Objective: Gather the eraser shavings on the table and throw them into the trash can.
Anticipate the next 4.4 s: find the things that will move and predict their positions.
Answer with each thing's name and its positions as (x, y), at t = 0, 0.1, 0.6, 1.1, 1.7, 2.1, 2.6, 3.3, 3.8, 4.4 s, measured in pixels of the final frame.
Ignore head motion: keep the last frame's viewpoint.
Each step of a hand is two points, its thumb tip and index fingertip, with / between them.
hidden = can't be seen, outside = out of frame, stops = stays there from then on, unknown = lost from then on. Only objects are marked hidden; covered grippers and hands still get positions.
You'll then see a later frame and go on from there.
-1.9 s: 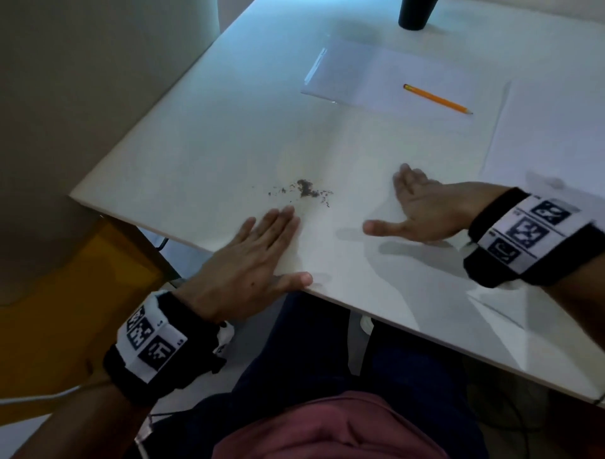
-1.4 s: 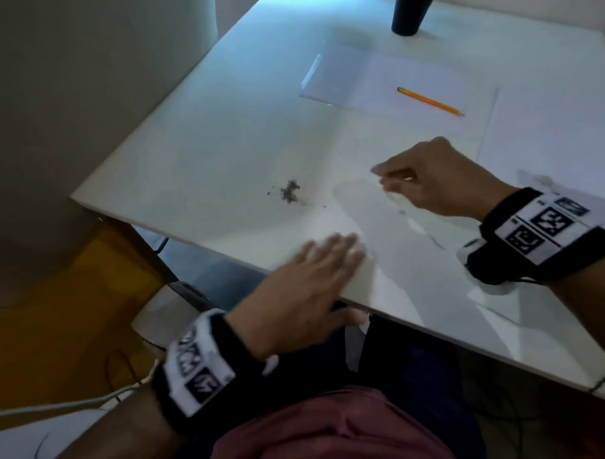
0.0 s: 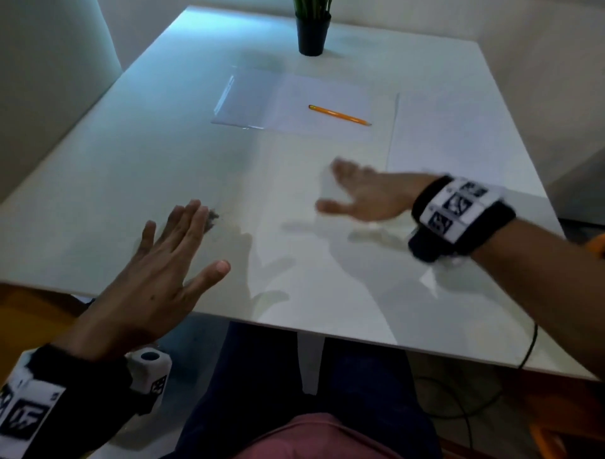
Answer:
pile of dark eraser shavings: (211, 220) (211, 220) (211, 220) (211, 220) (187, 231) (186, 232) (186, 232) (186, 232) (178, 233) (180, 236)
left hand: (222, 267)/(206, 206) (212, 265)/(195, 205) (190, 286)/(178, 227) (159, 302)/(137, 253) (137, 273)/(110, 241) (126, 223)/(129, 224) (308, 330)/(300, 265) (130, 299)/(116, 249) (23, 311)/(58, 293) (105, 294)/(136, 265)
right hand: (318, 208)/(338, 167) (324, 197)/(354, 157) (289, 270)/(320, 203) (215, 265)/(251, 196) (143, 258)/(176, 207) (227, 208)/(229, 205) (319, 278)/(345, 217) (209, 288)/(258, 214) (160, 300)/(192, 220) (161, 241)/(180, 192)

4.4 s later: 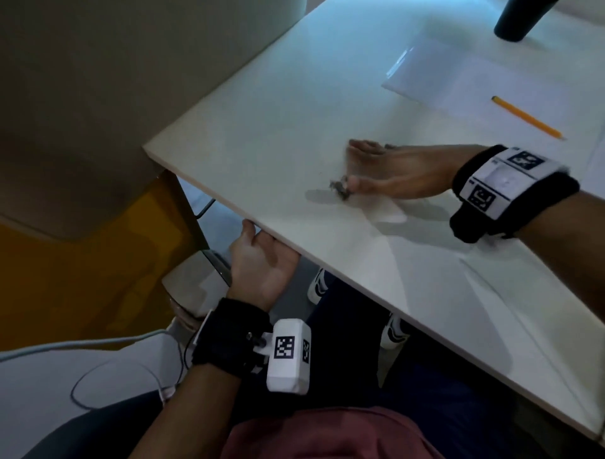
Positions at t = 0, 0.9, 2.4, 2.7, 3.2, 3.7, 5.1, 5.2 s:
pile of dark eraser shavings: (339, 189) (338, 189) (302, 206) (296, 209) (288, 210) (288, 210) (271, 223) (268, 223)
left hand: (252, 216)/(286, 201) (276, 215)/(294, 199) (269, 218)/(291, 208) stops
right hand: (344, 189)/(345, 147) (339, 246)/(346, 177) (320, 228)/(333, 171) (291, 247)/(311, 179) (271, 261)/(299, 188) (277, 231)/(311, 172) (276, 276)/(301, 199) (255, 293)/(278, 211)

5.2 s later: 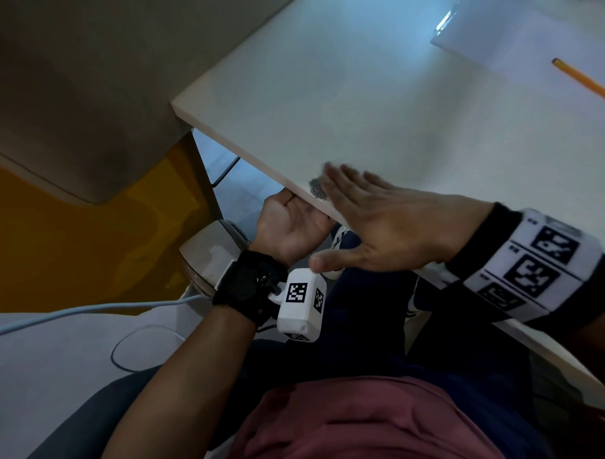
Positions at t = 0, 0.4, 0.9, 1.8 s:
pile of dark eraser shavings: (318, 188) (298, 211) (296, 213) (291, 218)
right hand: (312, 263)/(323, 177) (306, 252)/(307, 173) (343, 250)/(342, 164) (355, 190)/(380, 121)

